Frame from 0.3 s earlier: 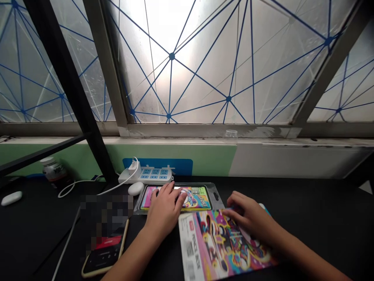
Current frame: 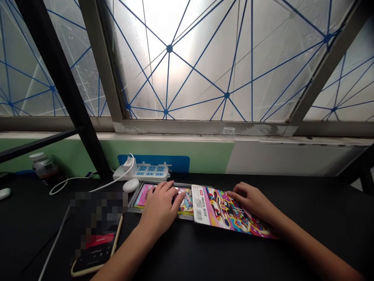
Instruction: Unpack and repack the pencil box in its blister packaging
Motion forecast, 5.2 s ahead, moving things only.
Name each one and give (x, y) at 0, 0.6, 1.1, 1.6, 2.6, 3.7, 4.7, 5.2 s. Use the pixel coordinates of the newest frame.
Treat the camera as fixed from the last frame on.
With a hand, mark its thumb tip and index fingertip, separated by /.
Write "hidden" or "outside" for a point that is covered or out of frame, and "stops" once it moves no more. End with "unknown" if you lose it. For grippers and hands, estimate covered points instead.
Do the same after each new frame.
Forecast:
colorful printed backing card: (233, 211) (244, 217) (257, 215) (264, 218) (255, 230) (197, 216) (202, 208) (202, 208)
clear plastic blister tray: (172, 201) (175, 209) (175, 208) (175, 208) (191, 219) hidden hidden hidden
green cartoon pencil box: (168, 199) (172, 207) (172, 207) (172, 207) (188, 217) hidden hidden hidden
left hand: (182, 192)/(180, 196) (185, 201)/(183, 196) (186, 202)/(184, 195) (186, 202)/(184, 195) (158, 170)/(167, 178) (157, 168)/(166, 178) (164, 190)/(171, 181) (184, 201)/(181, 190)
right hand: (228, 190)/(234, 197) (226, 199)/(231, 201) (227, 198)/(227, 194) (225, 201)/(228, 196) (214, 208)/(216, 200) (189, 214)/(189, 200) (204, 234)/(201, 210) (201, 231)/(197, 206)

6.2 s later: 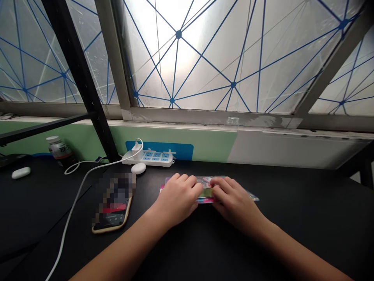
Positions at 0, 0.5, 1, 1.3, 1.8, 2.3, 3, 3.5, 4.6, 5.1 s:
colorful printed backing card: (206, 199) (202, 206) (201, 207) (202, 199) (197, 177) (205, 187) (202, 191) (203, 191) (207, 187) (211, 187)
clear plastic blister tray: (207, 187) (201, 192) (201, 191) (201, 189) (196, 186) (202, 201) hidden hidden hidden hidden
green cartoon pencil box: (203, 189) (198, 192) (198, 190) (198, 188) (192, 187) (202, 201) hidden hidden hidden hidden
left hand: (193, 198)/(195, 195) (195, 211)/(201, 185) (197, 205)/(194, 177) (195, 201)/(198, 174) (181, 187)/(179, 163) (185, 198)/(191, 195) (193, 216)/(184, 179) (194, 215)/(184, 178) (194, 212)/(183, 175) (191, 209)/(182, 173)
right hand: (215, 194)/(214, 198) (206, 208)/(204, 184) (215, 206)/(210, 179) (216, 202)/(211, 174) (212, 198)/(210, 175) (208, 202)/(201, 189) (202, 219)/(190, 197) (202, 224)/(189, 197) (213, 216)/(205, 191) (197, 221)/(190, 189)

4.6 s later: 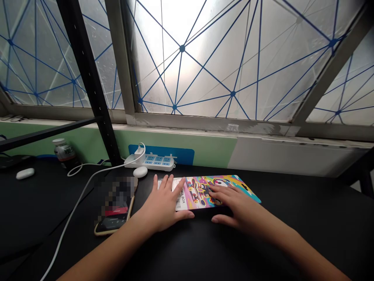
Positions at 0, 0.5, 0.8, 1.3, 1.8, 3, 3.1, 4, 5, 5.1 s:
colorful printed backing card: (207, 192) (210, 192) (226, 192) (219, 184) (225, 191) (240, 195) (240, 196) (225, 255) (199, 233) (198, 235)
clear plastic blister tray: hidden hidden hidden (164, 184) (165, 185) (185, 187) (184, 188) (185, 185) (191, 188) (191, 188)
green cartoon pencil box: hidden hidden hidden (169, 183) (177, 183) (183, 187) (183, 188) (181, 185) (187, 186) (187, 186)
right hand: (213, 220)/(205, 196) (197, 226)/(190, 193) (215, 219)/(204, 193) (203, 217)/(196, 189) (196, 214)/(193, 198) (209, 202)/(195, 188) (211, 200)/(197, 187) (182, 267)/(169, 248) (167, 273)/(152, 247) (165, 276)/(150, 252)

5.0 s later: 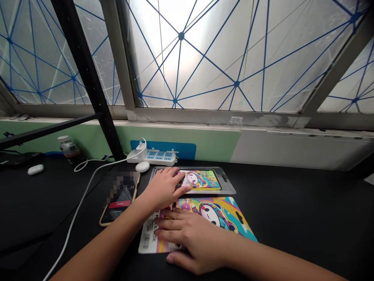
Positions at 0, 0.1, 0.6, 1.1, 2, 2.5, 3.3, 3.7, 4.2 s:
colorful printed backing card: (198, 226) (196, 228) (202, 213) (199, 215) (202, 219) stops
green cartoon pencil box: (189, 180) (189, 180) (189, 180) (189, 180) (188, 180) (195, 175) (202, 220) (204, 221) (214, 233)
left hand: (188, 187)/(186, 174) (188, 192)/(186, 174) (186, 191)/(187, 175) (185, 185)/(187, 175) (179, 179)/(178, 169) (174, 181)/(175, 169) (168, 233)/(170, 198) (167, 229)/(162, 190) (171, 247)/(163, 191)
right hand: (169, 262)/(154, 238) (167, 265)/(152, 242) (171, 233)/(166, 221) (175, 217)/(174, 217) (202, 185)/(204, 174) (217, 183)/(213, 171) (233, 248)/(227, 214) (236, 251)/(225, 217) (240, 193)/(240, 192)

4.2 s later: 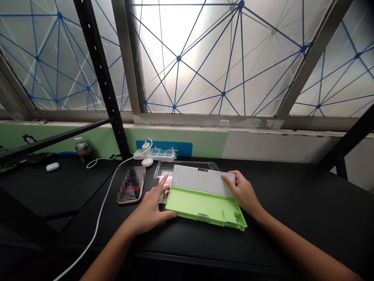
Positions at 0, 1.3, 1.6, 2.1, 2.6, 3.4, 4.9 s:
green cartoon pencil box: (205, 203) (196, 195) (194, 194) (193, 193) (193, 197) (195, 194) (190, 168)
left hand: (174, 212)/(166, 176) (172, 198)/(167, 185) (174, 206)/(165, 177) (173, 204)/(166, 177) (169, 200)/(167, 183) (166, 196)/(160, 177) (177, 168)/(171, 161)
right hand: (224, 175)/(225, 176) (217, 189)/(220, 187) (198, 190)/(198, 187) (193, 180)/(193, 182) (222, 219)/(215, 207) (227, 208)/(221, 194) (211, 176)/(211, 165)

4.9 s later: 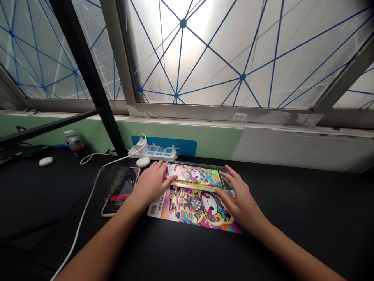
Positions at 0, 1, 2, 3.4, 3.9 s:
colorful printed backing card: (196, 208) (204, 217) (224, 232) (265, 213) (257, 209)
clear plastic blister tray: (192, 176) (187, 172) (182, 177) (184, 190) (183, 190)
green cartoon pencil box: (192, 176) (184, 172) (179, 177) (181, 189) (180, 188)
left hand: (176, 176)/(169, 164) (185, 178)/(184, 169) (179, 172)/(179, 170) (184, 184)/(186, 174) (185, 183)/(186, 174)
right hand: (219, 190)/(219, 174) (201, 233)/(202, 223) (225, 194)/(233, 203) (241, 188)/(247, 194) (235, 185)/(241, 191)

